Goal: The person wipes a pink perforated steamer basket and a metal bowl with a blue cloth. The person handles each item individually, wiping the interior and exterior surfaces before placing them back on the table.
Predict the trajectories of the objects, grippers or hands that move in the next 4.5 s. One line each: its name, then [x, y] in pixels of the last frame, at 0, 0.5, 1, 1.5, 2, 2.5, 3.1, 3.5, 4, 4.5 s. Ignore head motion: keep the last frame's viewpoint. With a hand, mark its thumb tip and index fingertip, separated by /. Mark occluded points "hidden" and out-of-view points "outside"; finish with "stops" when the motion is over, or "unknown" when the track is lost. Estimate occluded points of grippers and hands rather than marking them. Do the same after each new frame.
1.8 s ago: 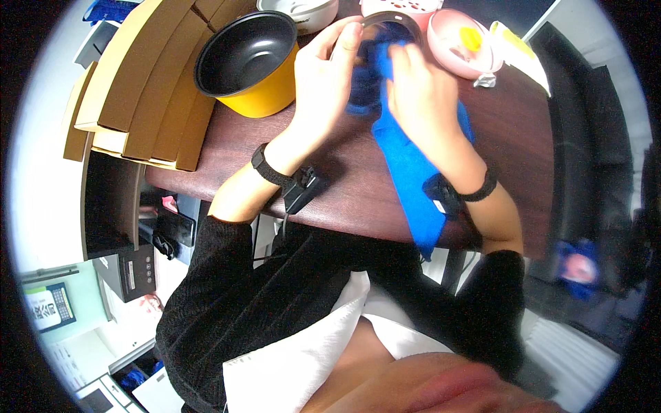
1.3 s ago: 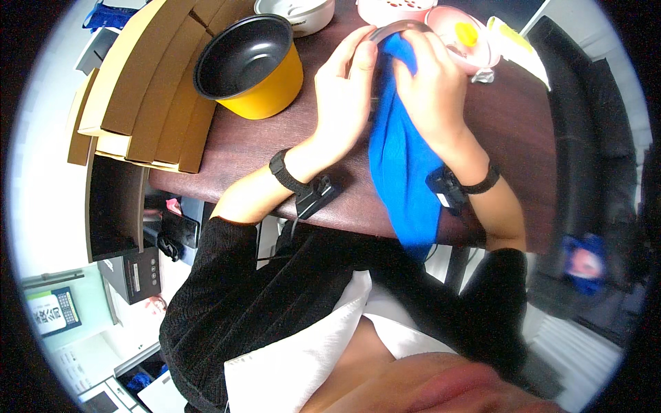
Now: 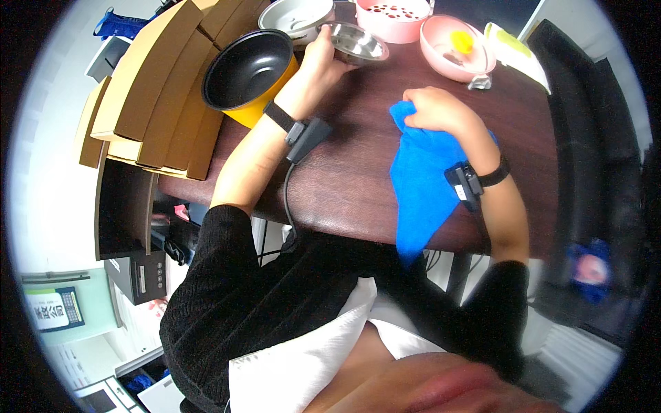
shallow metal bowl: [354, 43] [363, 55] [363, 55] [363, 55] [363, 55] [363, 55] [363, 55] hidden hidden hidden
blue cloth: [426, 176] [423, 177] [423, 176] [422, 176] [426, 175] [446, 160] [414, 194] [395, 190] [391, 188] [368, 179]
white cooker pot: [294, 18] [294, 18] [299, 20] [304, 16] [345, 8] [220, 98] [385, 120] [448, 145] [454, 147] [447, 141]
left hand: [326, 25]/[343, 24] [336, 26]/[325, 33] [301, 16]/[303, 21] [307, 19]/[306, 17] outside [334, 31]/[328, 7] [408, 96]/[425, 58] [398, 81]/[418, 56] [399, 87]/[422, 59] [396, 81]/[413, 53]
right hand: [412, 120]/[408, 105] [410, 120]/[407, 106] [410, 121]/[408, 106] [409, 119]/[407, 104] [414, 145]/[432, 101] [471, 134]/[483, 106] [399, 127]/[409, 108] [383, 111]/[392, 100] [396, 108]/[395, 95] [382, 101]/[386, 94]

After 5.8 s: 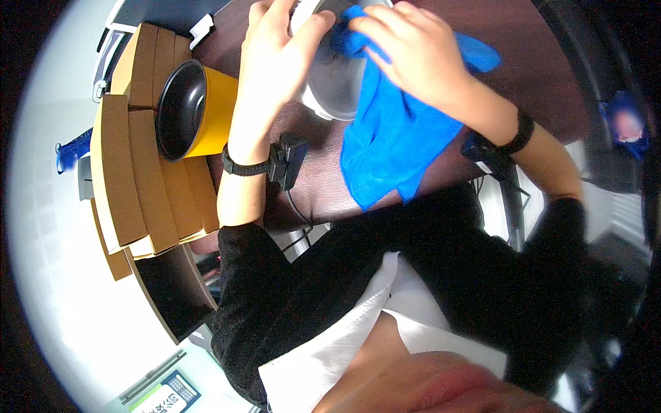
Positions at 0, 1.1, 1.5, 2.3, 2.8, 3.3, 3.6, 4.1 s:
white cooker pot: [341, 57] [328, 55] [329, 56] [319, 60] [319, 59] [318, 65] [316, 67] [326, 73]
left hand: [320, 18]/outside [290, 16]/outside [290, 15]/outside [286, 13]/outside [283, 14]/outside [296, 15]/outside [299, 15]/outside [308, 19]/outside
right hand: [369, 43]/[360, 28] [365, 55]/[348, 40] [351, 51]/[340, 41] [358, 41]/[342, 24] [367, 45]/[346, 32] [355, 51]/[340, 38] [334, 49]/[328, 31] [338, 62]/[330, 52]

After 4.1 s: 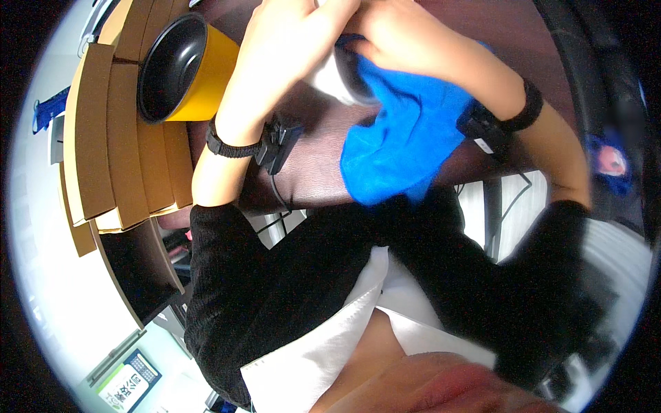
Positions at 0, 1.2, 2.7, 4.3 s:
blue cloth: [406, 129] [394, 143] [403, 144] [404, 135]
white cooker pot: [349, 52] [344, 51] [362, 49] [353, 39]
right hand: [353, 43]/[346, 32] [351, 27]/[355, 18] [345, 53]/[345, 49] [363, 41]/[369, 41]

